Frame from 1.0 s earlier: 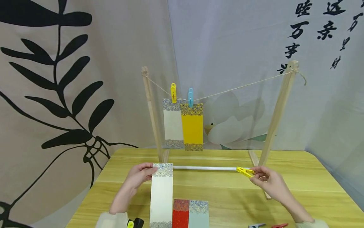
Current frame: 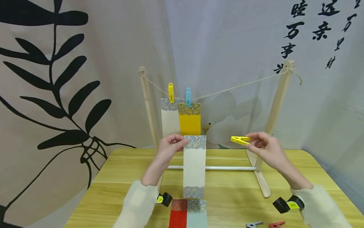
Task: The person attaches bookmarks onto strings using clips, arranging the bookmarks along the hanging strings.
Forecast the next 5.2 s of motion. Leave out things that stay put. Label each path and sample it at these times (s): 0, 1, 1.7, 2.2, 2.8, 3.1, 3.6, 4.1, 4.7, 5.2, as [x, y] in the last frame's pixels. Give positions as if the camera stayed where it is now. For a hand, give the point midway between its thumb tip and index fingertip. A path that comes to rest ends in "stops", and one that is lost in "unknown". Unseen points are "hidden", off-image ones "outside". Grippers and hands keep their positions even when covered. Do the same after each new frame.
cream bookmark: [195, 167] [214, 142] [215, 135] [214, 134] [213, 131] [212, 131] [213, 132] [212, 127] stops
yellow clip: [240, 140] [233, 105] [216, 85] [213, 92] [212, 98] [212, 99] [212, 100] [211, 97] stops
left hand: [184, 142] [202, 119] [202, 113] [201, 112] [200, 109] [199, 109] [200, 110] [188, 118] [175, 137] [171, 151]
right hand: [242, 142] [234, 100] [213, 78] [209, 85] [207, 92] [207, 93] [207, 93] [215, 91] [229, 120] [239, 153]

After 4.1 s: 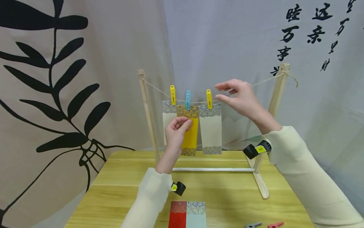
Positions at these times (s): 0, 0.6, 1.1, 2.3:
left hand: [187, 120] [174, 139] [170, 152] [166, 198]
right hand: [213, 93] [227, 122] [237, 154] [260, 206]

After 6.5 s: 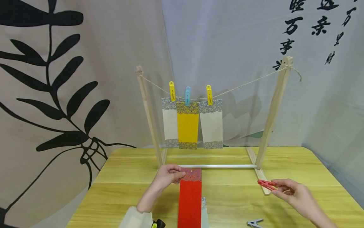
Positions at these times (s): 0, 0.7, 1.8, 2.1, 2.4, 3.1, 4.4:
red bookmark: [191, 201] [212, 183] [233, 144] [236, 137] [239, 134] [237, 128] [235, 126]
red clip: [267, 185] [264, 156] [259, 112] [258, 97] [249, 84] [237, 83] [236, 91]
left hand: [182, 173] [200, 152] [220, 119] [223, 113] [226, 108] [223, 104] [222, 105]
right hand: [268, 187] [266, 157] [264, 112] [258, 94] [249, 79] [233, 78] [230, 87]

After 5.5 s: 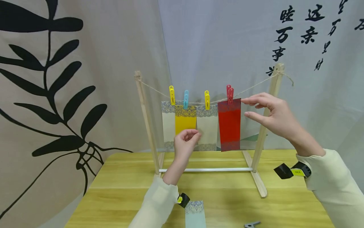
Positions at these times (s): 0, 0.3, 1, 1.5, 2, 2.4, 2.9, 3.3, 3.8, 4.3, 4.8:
left hand: [196, 133] [194, 142] [185, 165] [182, 179] [180, 191] [181, 199] [184, 204] [185, 206] [185, 207] [185, 206] [184, 202]
right hand: [241, 109] [244, 120] [249, 151] [246, 176] [244, 195] [246, 206] [247, 214] [248, 219] [251, 221] [254, 224] [253, 219]

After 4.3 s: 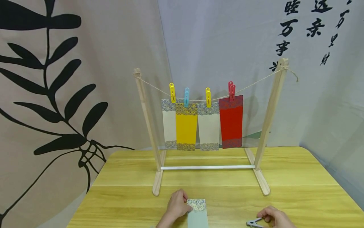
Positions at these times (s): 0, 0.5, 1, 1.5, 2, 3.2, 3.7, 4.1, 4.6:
pale blue bookmark: [197, 215] [197, 214] [198, 211] [206, 205] [221, 190] [250, 133] [255, 124] [256, 119] [256, 119]
gray clip: [255, 223] [254, 217] [254, 204] [260, 186] [265, 165] [279, 106] [277, 83] [270, 73] [262, 78]
left hand: [186, 204] [185, 200] [187, 191] [196, 181] [209, 162] [237, 117] [243, 106] [246, 100] [245, 99]
right hand: [256, 223] [255, 218] [255, 205] [261, 187] [266, 166] [282, 107] [280, 80] [269, 67] [257, 72]

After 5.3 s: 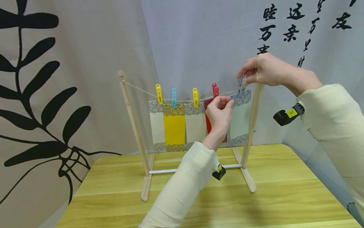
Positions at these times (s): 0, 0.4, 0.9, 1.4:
left hand: [229, 99] [228, 99] [228, 101] [217, 115]

